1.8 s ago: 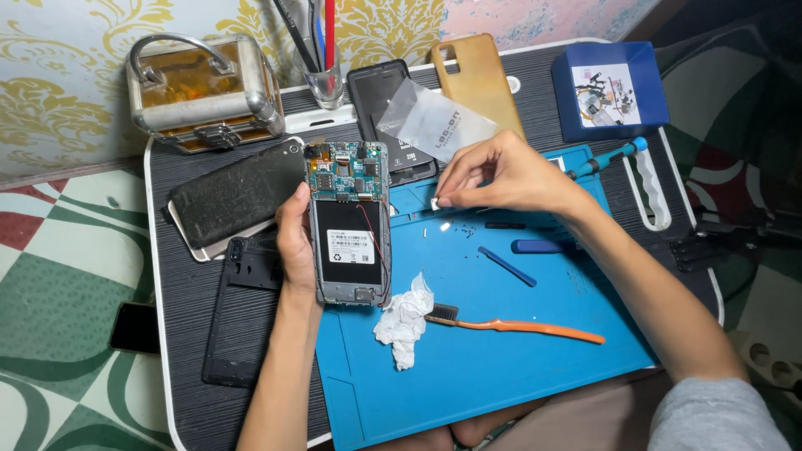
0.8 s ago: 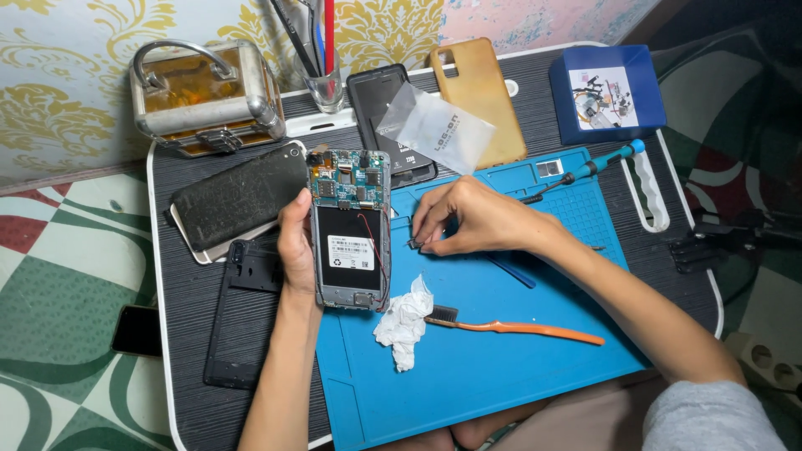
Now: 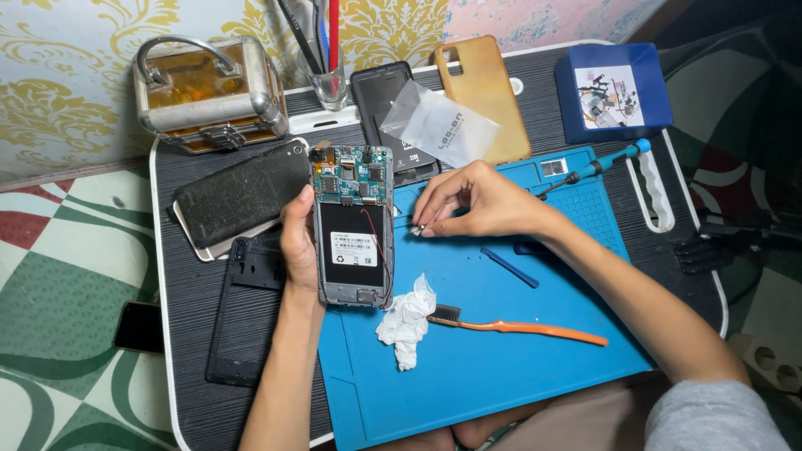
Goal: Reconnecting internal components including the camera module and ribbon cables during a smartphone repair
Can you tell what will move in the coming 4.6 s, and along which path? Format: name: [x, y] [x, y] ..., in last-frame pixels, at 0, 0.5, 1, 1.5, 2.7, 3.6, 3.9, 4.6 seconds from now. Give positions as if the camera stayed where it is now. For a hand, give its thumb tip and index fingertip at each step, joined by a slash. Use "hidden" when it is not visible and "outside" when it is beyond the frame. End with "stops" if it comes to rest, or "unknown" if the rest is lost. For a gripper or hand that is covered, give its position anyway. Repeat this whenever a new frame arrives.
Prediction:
opened smartphone chassis: [353, 229] [356, 229] [356, 228] [355, 227] [390, 236] [383, 236] [385, 235] [392, 240]
blue-green phone motherboard: [351, 175] [353, 175] [354, 174] [352, 174] [401, 188] [392, 186] [394, 186] [407, 193]
small camera module with orange ribbon cable: [417, 231] [421, 227] [418, 217] hidden [451, 158] [438, 197] hidden hidden
left hand: [320, 183]/[353, 180] [321, 188]/[358, 175] [327, 184]/[357, 177] [315, 189]/[334, 195] [362, 198]/[362, 238] [354, 195]/[352, 232] [356, 195]/[353, 232] [368, 202]/[370, 237]
right hand: [425, 237]/[417, 227] [426, 232]/[424, 224] [426, 220]/[423, 209] [408, 256]/[404, 255] [451, 171]/[454, 158] [447, 203]/[435, 190] [435, 237]/[423, 234] [415, 221]/[414, 165]

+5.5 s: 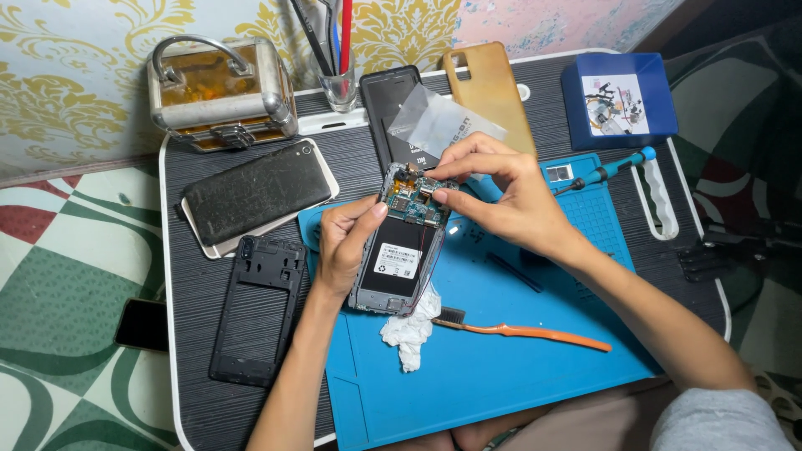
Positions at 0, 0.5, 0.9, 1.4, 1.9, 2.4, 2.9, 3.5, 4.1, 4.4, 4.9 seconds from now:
blue-green phone motherboard: [417, 198] [418, 199] [425, 202] [427, 202] [432, 204] [431, 205] [431, 204] [429, 210] [431, 210] [427, 207] [426, 200]
left hand: [380, 209]/[397, 215] [398, 212]/[399, 177] [402, 218]/[397, 176] [403, 217]/[406, 201] stops
right hand: [435, 195]/[429, 176] [439, 205]/[435, 186] [447, 203]/[441, 181] [444, 206]/[436, 186] [445, 172]/[424, 175] [441, 210]/[435, 179] [443, 203]/[437, 183] [410, 186]/[399, 190] [434, 192]/[419, 184] [429, 216]/[419, 157] [438, 210]/[442, 211]

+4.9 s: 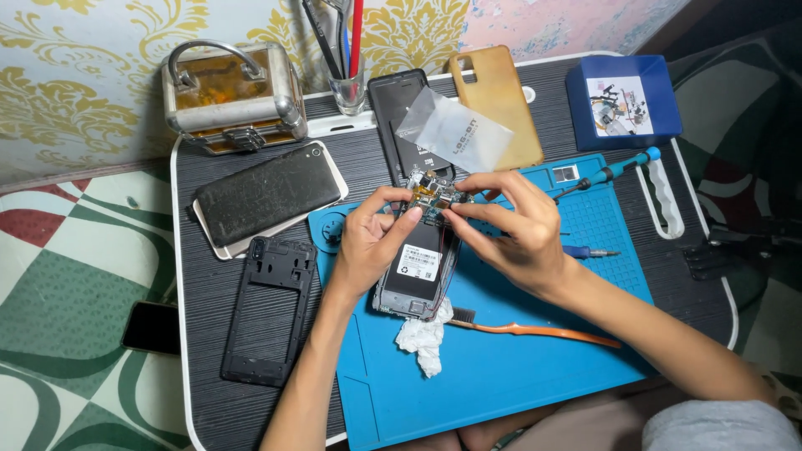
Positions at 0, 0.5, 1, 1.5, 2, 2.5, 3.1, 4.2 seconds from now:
right hand: [449, 209]/[454, 210] [444, 201]/[449, 205] [442, 203]/[449, 209] [442, 200]/[449, 208] [445, 203]/[450, 209] [444, 209]/[453, 174] [444, 210]/[448, 176] [480, 178]/[481, 156]

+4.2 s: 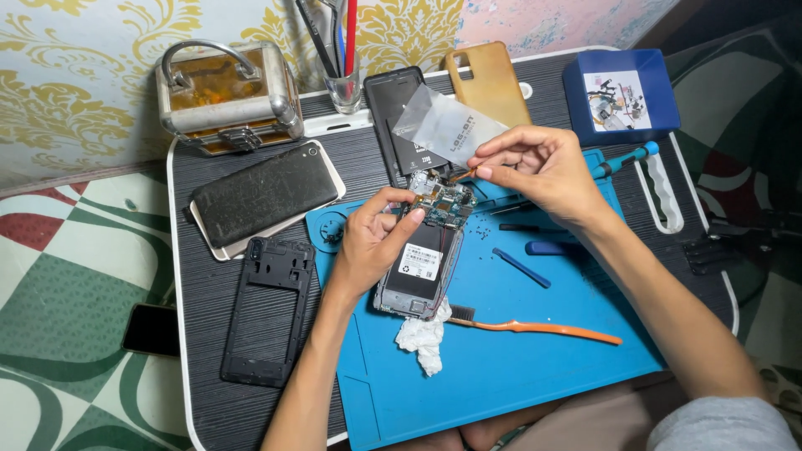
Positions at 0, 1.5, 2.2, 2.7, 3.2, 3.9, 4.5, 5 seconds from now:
small camera module with orange ribbon cable: [462, 175] [452, 166] [445, 166] [447, 174] [443, 177] [430, 190] stops
right hand: [478, 175]/[478, 153] [455, 160]/[454, 145] [459, 163]/[449, 156] [452, 182]/[437, 175] [455, 187]/[435, 175] [442, 190]/[430, 190] [439, 180]/[427, 185] [452, 211]/[429, 193]

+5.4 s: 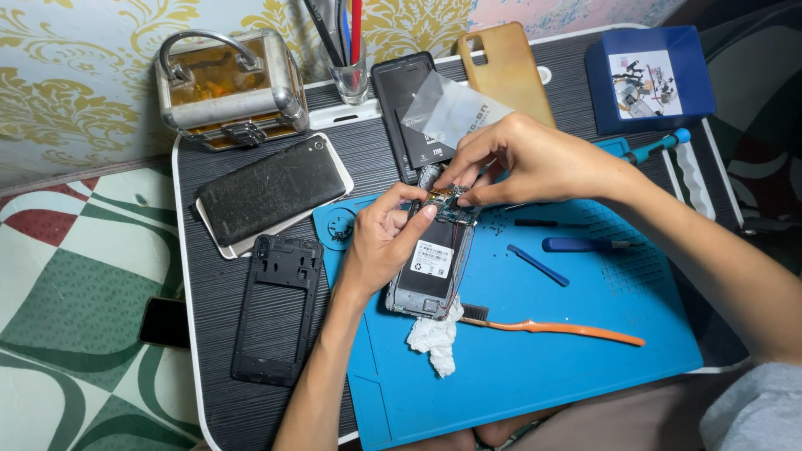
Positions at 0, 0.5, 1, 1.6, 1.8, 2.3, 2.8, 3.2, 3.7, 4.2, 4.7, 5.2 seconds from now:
left hand: [428, 211]/[429, 205] [429, 210]/[428, 205] [428, 210]/[425, 207] [428, 211]/[426, 208] [428, 211]/[426, 208] [428, 211]/[426, 210] [425, 209]/[427, 206] [428, 210]/[427, 190] [429, 211]/[431, 192] [429, 210]/[427, 177] [426, 211]/[423, 179] [433, 223]/[430, 205]
right hand: [461, 207]/[441, 191] [437, 193]/[438, 192] [438, 189]/[438, 194] [443, 193]/[443, 192] [446, 196]/[443, 194] [438, 193]/[430, 191] [442, 196]/[431, 188] [438, 191]/[434, 186] [442, 184]/[434, 177] [463, 188]/[445, 167] [462, 200]/[446, 167] [466, 212]/[454, 197]

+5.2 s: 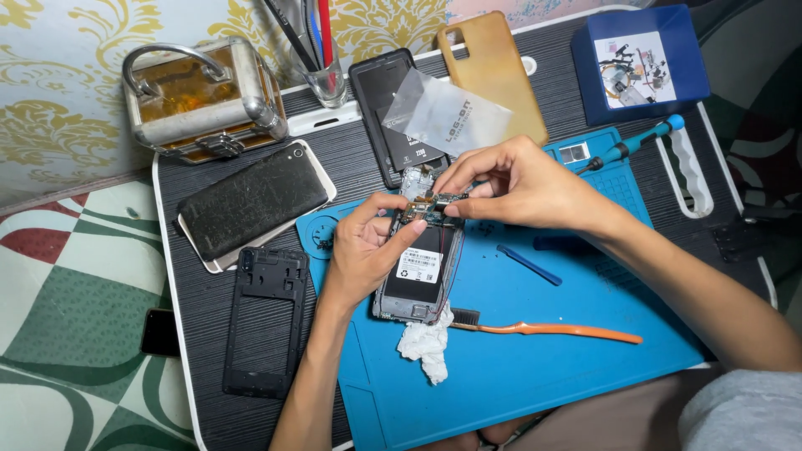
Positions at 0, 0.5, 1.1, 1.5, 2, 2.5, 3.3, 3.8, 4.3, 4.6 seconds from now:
small camera module with orange ribbon cable: [429, 197] hidden hidden hidden hidden [439, 199] [451, 164] [442, 174] [433, 181] [449, 167]
right hand: [447, 216]/[436, 201] [445, 232]/[433, 221] [452, 206]/[439, 194] [442, 212]/[418, 200] [439, 220]/[425, 210] [450, 206]/[439, 199] [461, 178]/[453, 152] [456, 183]/[451, 165] [446, 192]/[440, 181] [458, 168]/[454, 160]

